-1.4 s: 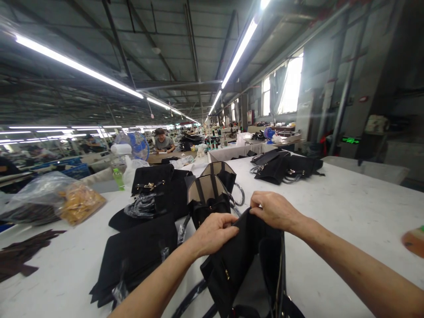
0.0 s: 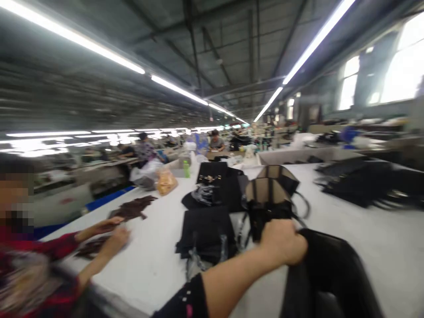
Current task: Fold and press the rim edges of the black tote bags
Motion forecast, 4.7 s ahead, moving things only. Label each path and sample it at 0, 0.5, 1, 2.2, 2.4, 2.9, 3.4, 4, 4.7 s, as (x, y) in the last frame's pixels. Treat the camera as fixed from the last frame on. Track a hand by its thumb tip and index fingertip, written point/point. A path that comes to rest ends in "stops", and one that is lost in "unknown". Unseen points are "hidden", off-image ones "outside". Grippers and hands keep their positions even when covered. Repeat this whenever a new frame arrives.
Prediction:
black tote bag: (325, 278) outside outside (366, 314) (364, 314) (361, 310) (362, 311) (365, 316) (377, 315)
left hand: (299, 239)/(300, 243) (290, 241)/(286, 247) (343, 270)/(371, 256) (340, 231)/(329, 232) (339, 231)/(329, 232) (334, 236)/(327, 235) (320, 226)/(313, 229) (318, 223)/(315, 227) (298, 231)/(306, 227)

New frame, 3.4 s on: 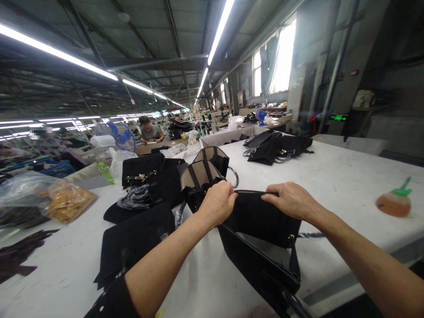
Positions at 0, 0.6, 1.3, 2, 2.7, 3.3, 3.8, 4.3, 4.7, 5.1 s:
black tote bag: (260, 242) (262, 245) (267, 239) (264, 235) (264, 240) (265, 243) (266, 245) (258, 245) (244, 243) (246, 243)
left hand: (236, 194)/(232, 198) (234, 192)/(233, 196) (223, 204)/(229, 198) (222, 202)/(226, 196) (227, 203)/(226, 199) (228, 203)/(225, 202) (229, 203)/(226, 205) (231, 216)/(237, 202) (227, 210)/(236, 201) (233, 206)/(238, 204)
right hand: (263, 195)/(268, 201) (247, 197)/(247, 193) (254, 195)/(258, 201) (237, 193)/(236, 194) (231, 196)/(238, 199) (232, 197)/(237, 202) (233, 200)/(234, 203) (249, 196)/(256, 200) (242, 196)/(244, 199) (242, 198)/(244, 200)

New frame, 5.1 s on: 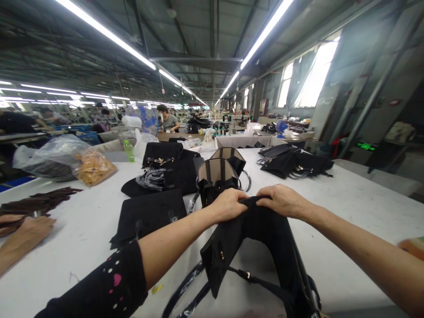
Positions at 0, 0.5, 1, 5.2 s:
left hand: (248, 208)/(253, 207) (254, 207)/(251, 209) (259, 206)/(253, 205) unknown
right hand: (258, 202)/(258, 205) (260, 211)/(261, 212) (275, 212)/(270, 211) unknown

